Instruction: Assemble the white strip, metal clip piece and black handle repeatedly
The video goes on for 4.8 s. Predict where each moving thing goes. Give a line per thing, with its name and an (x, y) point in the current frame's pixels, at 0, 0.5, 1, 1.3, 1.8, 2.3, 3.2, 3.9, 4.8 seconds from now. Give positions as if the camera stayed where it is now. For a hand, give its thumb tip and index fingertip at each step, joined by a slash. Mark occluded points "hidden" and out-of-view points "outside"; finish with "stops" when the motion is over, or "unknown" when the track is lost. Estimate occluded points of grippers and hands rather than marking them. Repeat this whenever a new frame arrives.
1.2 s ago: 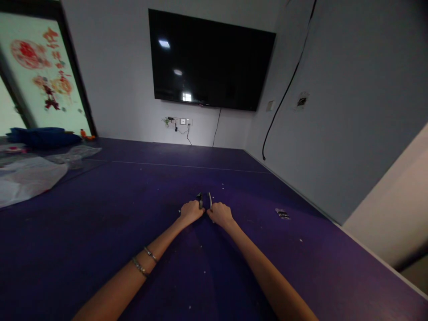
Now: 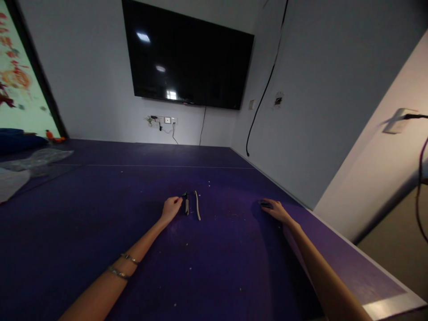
small dark metal clip piece: (265, 205) (242, 202) (208, 199) (206, 199) stops
left hand: (181, 199)/(180, 207) (181, 199)/(180, 207) (181, 199)/(181, 208) (181, 199)/(181, 208) (182, 199)/(181, 208) (181, 199)/(181, 208) (172, 202)/(171, 196) (172, 200)/(171, 197) (190, 200)/(187, 199)
right hand: (264, 208)/(262, 201) (241, 203)/(242, 193) (205, 205)/(206, 192) (203, 205)/(205, 192) (206, 205)/(206, 192) (206, 204)/(206, 192) (228, 203)/(225, 198) stops

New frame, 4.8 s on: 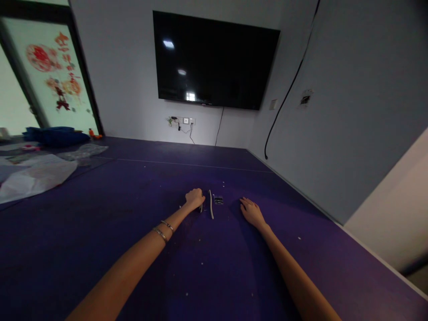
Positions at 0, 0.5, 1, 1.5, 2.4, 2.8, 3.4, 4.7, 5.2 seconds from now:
black and silver razor handle: (202, 202) (193, 195) (192, 193) (193, 197) (197, 186) (204, 187) (206, 189) stops
white toothbrush-like strip: (211, 204) (211, 204) (211, 204) (211, 204) (211, 204) (211, 204) (211, 204) (230, 178) (226, 184)
left hand: (204, 197)/(202, 196) (195, 189)/(195, 193) (189, 188)/(193, 195) (192, 192)/(193, 197) (200, 182)/(202, 183) (209, 186)/(204, 184) (211, 191)/(206, 188) (212, 193)/(206, 190) (214, 195)/(209, 192)
right hand: (242, 206)/(239, 200) (242, 206)/(240, 200) (242, 206)/(240, 200) (242, 205)/(240, 200) (242, 206)/(240, 200) (242, 205)/(240, 200) (234, 197)/(234, 200) (239, 182)/(234, 180) (235, 186)/(229, 183)

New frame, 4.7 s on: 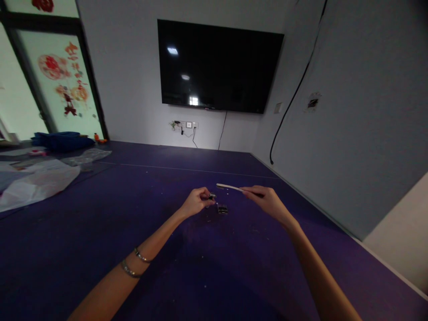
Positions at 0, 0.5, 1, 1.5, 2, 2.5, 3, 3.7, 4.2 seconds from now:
white toothbrush-like strip: (235, 188) (231, 195) (231, 194) (231, 193) (230, 196) (234, 193) stops

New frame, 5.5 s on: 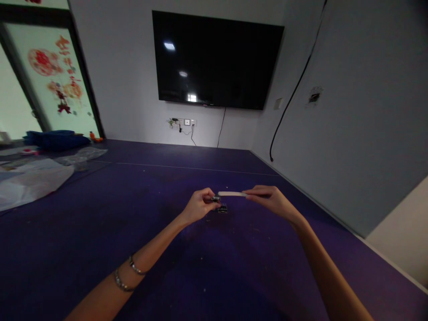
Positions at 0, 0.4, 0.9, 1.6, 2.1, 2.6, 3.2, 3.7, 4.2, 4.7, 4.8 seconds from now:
black and silver razor handle: (214, 199) (214, 201) (211, 202) (216, 202) (213, 195) (209, 190) stops
white toothbrush-like strip: (237, 193) (237, 193) (233, 198) (235, 188) (238, 172) (232, 192) (228, 205) (228, 205) (226, 208) stops
left hand: (221, 206)/(215, 202) (222, 208)/(215, 203) (223, 208)/(215, 204) (221, 208)/(215, 205) (219, 199)/(214, 199) (209, 191)/(213, 194) (209, 194)/(212, 196) (210, 195)/(212, 197) stops
right hand: (249, 198)/(242, 194) (248, 197)/(241, 193) (247, 199)/(240, 196) (249, 194)/(243, 190) (243, 186)/(239, 178) (233, 199)/(231, 189) (230, 214)/(227, 202) (229, 215)/(226, 203) stops

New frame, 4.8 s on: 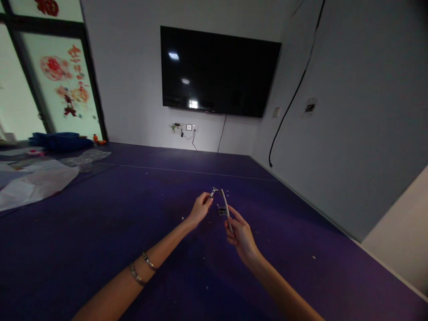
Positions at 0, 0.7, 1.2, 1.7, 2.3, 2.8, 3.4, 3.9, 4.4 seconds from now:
black and silver razor handle: (212, 193) (214, 196) (213, 197) (213, 197) (216, 199) (213, 196) (213, 195) (215, 197) (218, 201)
white toothbrush-like strip: (227, 210) (224, 208) (222, 210) (221, 213) (225, 208) (239, 192) (234, 196) (231, 199) (231, 202)
left hand: (213, 200)/(214, 200) (216, 202)/(215, 201) (217, 202)/(214, 201) (218, 203)/(214, 202) (220, 204)/(216, 204) (214, 198)/(216, 199) (214, 198)/(216, 204) (216, 200)/(216, 207) (218, 203)/(220, 210)
right hand: (228, 218)/(227, 206) (224, 215)/(224, 204) (223, 219)/(223, 207) (222, 221)/(222, 208) (224, 219)/(224, 207) (235, 203)/(236, 192) (239, 196)/(238, 210) (236, 200)/(237, 214) (236, 202)/(237, 215)

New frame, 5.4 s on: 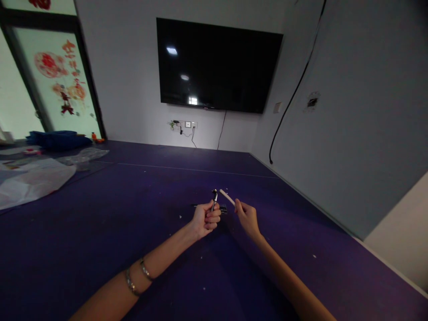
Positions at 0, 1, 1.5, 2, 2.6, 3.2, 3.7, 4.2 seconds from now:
white toothbrush-like strip: (231, 200) (218, 201) (214, 207) (219, 201) (215, 206) (222, 203) (219, 207) (218, 207)
right hand: (236, 201)/(237, 214) (217, 208)/(214, 214) (213, 213)/(212, 220) (215, 211)/(215, 217) (214, 212)/(213, 219) (219, 212)/(218, 218) stops

